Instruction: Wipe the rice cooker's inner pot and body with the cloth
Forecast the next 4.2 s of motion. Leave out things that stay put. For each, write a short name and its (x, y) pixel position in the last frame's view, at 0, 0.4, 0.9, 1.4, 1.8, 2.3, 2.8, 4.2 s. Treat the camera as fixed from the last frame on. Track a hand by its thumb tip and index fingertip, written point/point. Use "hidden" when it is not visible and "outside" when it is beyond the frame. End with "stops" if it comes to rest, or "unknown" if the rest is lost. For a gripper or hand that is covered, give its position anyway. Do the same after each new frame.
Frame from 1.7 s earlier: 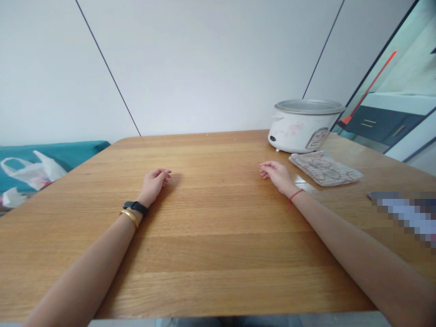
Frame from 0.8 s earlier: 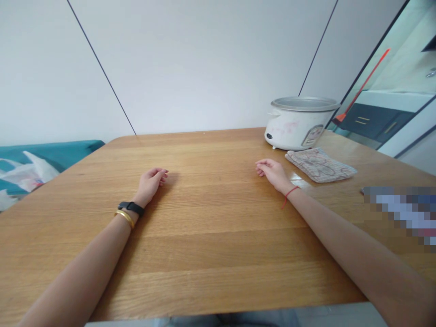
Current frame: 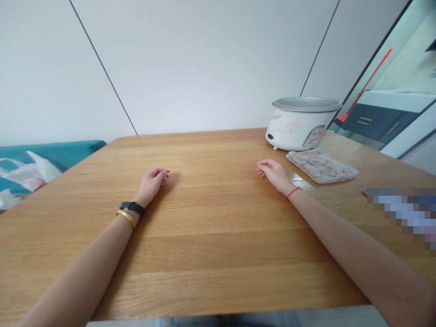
left hand: (168, 172)/(168, 173) (171, 172)/(170, 174) (141, 162)/(161, 162) (150, 161)/(162, 165) (164, 167)/(166, 169) (169, 169)/(169, 171) stops
right hand: (257, 166)/(257, 166) (258, 166)/(257, 166) (257, 166)/(257, 167) (258, 162)/(259, 163) (262, 156)/(258, 164) (258, 161)/(257, 166) (256, 163)/(256, 167) (257, 167)/(256, 164)

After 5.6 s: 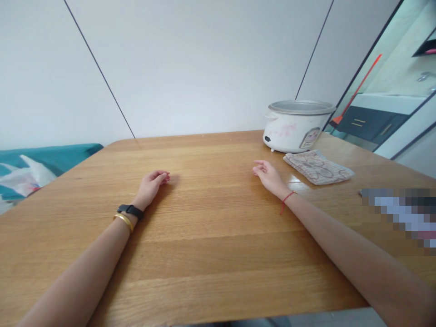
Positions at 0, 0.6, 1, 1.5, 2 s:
white rice cooker body: (296, 131) (296, 131) (296, 131) (296, 131) (279, 136)
metal inner pot: (301, 108) (301, 108) (301, 108) (301, 108) (282, 111)
left hand: (169, 174)/(168, 175) (169, 174)/(168, 174) (171, 175)/(169, 175) (172, 178)/(171, 181) (179, 177)/(179, 179)
right hand: (253, 168)/(253, 163) (252, 169)/(250, 170) (254, 168)/(251, 169) (292, 118)/(307, 108) (275, 121)/(283, 122)

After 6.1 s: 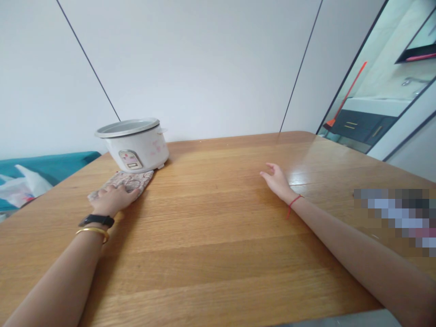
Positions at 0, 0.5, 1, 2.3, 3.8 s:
left hand: (142, 187)/(125, 187) (159, 178)/(160, 179) (164, 181)/(164, 183) (169, 183)/(168, 185) (170, 185)/(169, 186)
right hand: (260, 172)/(264, 164) (269, 169)/(270, 165) (263, 179)/(259, 179) stops

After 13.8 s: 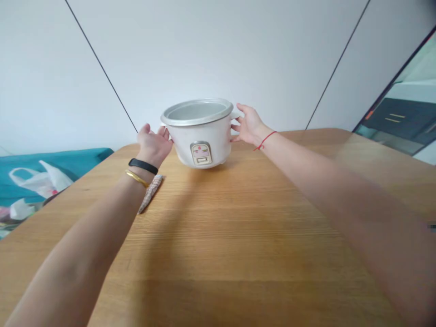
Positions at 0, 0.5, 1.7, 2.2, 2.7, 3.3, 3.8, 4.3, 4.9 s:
white rice cooker body: (201, 144) (230, 152) (244, 171) (244, 171) (244, 171) (244, 171) (244, 171) (244, 171) hidden
metal inner pot: (198, 114) (231, 123) (234, 124) (235, 123) (228, 73) (210, 158) (194, 229) (229, 246) (265, 282)
patterned cloth: (151, 191) (151, 191) (257, 205) (269, 204) (269, 204) (226, 189) (183, 226) (202, 231) (206, 155)
left hand: (150, 126)/(152, 121) (186, 130)/(197, 128) (213, 158)/(210, 157) (216, 118)/(211, 120) (183, 99)/(168, 96) unknown

